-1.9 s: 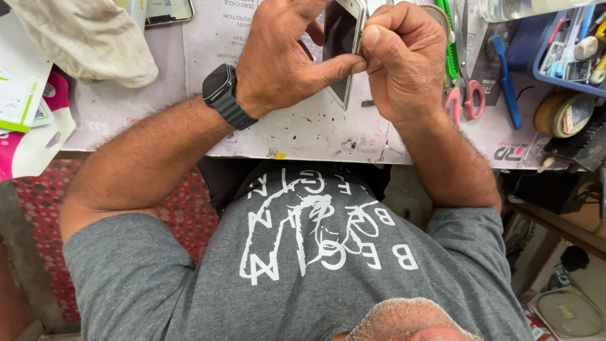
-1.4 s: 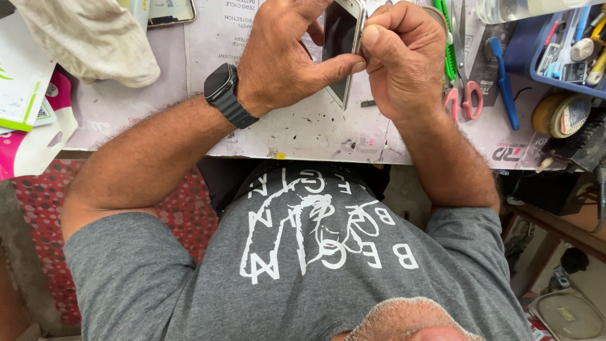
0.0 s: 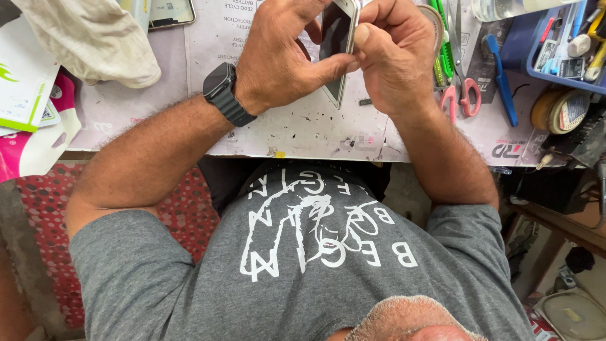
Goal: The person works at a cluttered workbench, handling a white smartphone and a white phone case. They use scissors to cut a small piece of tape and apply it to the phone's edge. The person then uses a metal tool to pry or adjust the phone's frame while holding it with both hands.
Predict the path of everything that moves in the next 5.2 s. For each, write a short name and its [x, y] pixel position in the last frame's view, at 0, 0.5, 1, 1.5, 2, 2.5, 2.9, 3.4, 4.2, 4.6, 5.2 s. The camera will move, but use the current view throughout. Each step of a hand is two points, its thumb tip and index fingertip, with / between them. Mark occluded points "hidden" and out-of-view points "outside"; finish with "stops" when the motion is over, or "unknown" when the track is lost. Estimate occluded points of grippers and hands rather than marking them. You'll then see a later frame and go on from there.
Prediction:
white smartphone: [338, 47] [339, 45] [339, 46] [340, 46] [330, 51] [333, 56] [333, 56] [332, 56] [333, 57] [339, 54] [354, 35]
left hand: [351, 65]/outside [351, 62]/[348, 3] [350, 64]/outside [350, 62]/outside [342, 58]/[346, 2] [345, 54]/[340, 14] [346, 54]/[343, 19] [347, 55]/[341, 21] [348, 60]/[342, 19] [350, 62]/[348, 11] [358, 58]/outside
right hand: [364, 29]/[363, 22] [367, 26]/[362, 21] [366, 27]/[365, 30] [367, 28]/[366, 35] [360, 44]/[363, 43] [368, 29]/[369, 34] [366, 27]/[367, 34] [359, 29]/[363, 29] [359, 29]/[364, 32] [363, 28]/[365, 33] [387, 11]/[377, 24]

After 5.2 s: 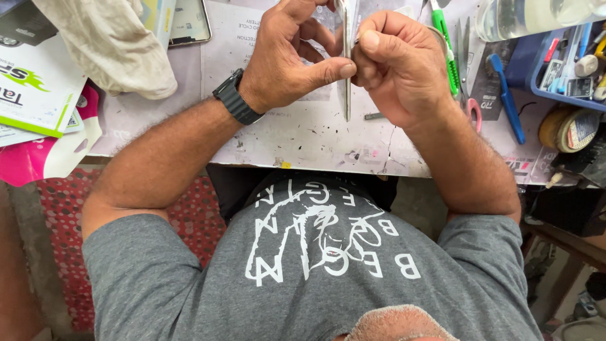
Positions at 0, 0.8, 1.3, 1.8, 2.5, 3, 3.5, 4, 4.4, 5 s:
left hand: [351, 74]/outside [357, 75]/outside [356, 71]/outside [356, 72]/outside [365, 73]/outside [365, 73]/outside [357, 67]/outside [353, 67]/[346, 1] [344, 55]/[347, 14] [343, 50]/[347, 13]
right hand: [375, 33]/[367, 45] [369, 36]/[370, 40] [368, 34]/[369, 38] [368, 33]/[366, 36] [377, 31]/[379, 35] [366, 39]/[367, 25] [362, 39]/[357, 24] [361, 42]/[356, 23] [356, 44]/[353, 25] [353, 44]/[353, 30]

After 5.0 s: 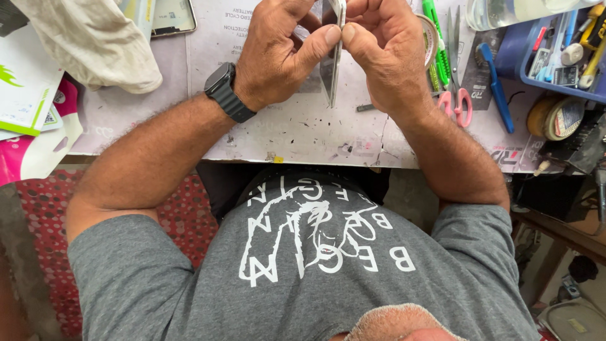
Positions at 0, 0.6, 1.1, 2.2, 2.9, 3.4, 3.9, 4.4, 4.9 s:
left hand: [336, 37]/outside [329, 28]/[329, 7] [327, 27]/[328, 16] [320, 33]/[326, 24] [327, 38]/[331, 27] [328, 32]/[335, 17] [335, 31]/outside [346, 43]/[346, 7] [352, 63]/[346, 8]
right hand: [346, 31]/[345, 17] [347, 27]/[344, 20] [330, 50]/[343, 19] [318, 60]/[340, 30] [347, 24]/[340, 21] [350, 26]/[343, 31] [363, 16]/[348, 12] [360, 19]/[350, 16] [356, 23]/[349, 26]

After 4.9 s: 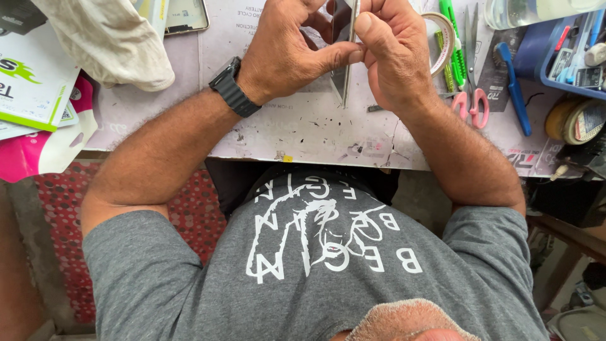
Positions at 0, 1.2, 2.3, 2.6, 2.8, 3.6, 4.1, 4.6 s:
left hand: [362, 61]/[358, 4] [345, 26]/[338, 13] [353, 58]/[341, 19] [355, 64]/[343, 24] [354, 63]/[344, 21] [347, 39]/[335, 13] [350, 43]/[339, 12] [351, 59]/[344, 10]
right hand: [368, 20]/[360, 23] [365, 30]/[351, 21] [369, 28]/outside [363, 29]/outside [361, 23]/[363, 1] [346, 52]/outside [358, 41]/[357, 0] [368, 21]/[360, 14]

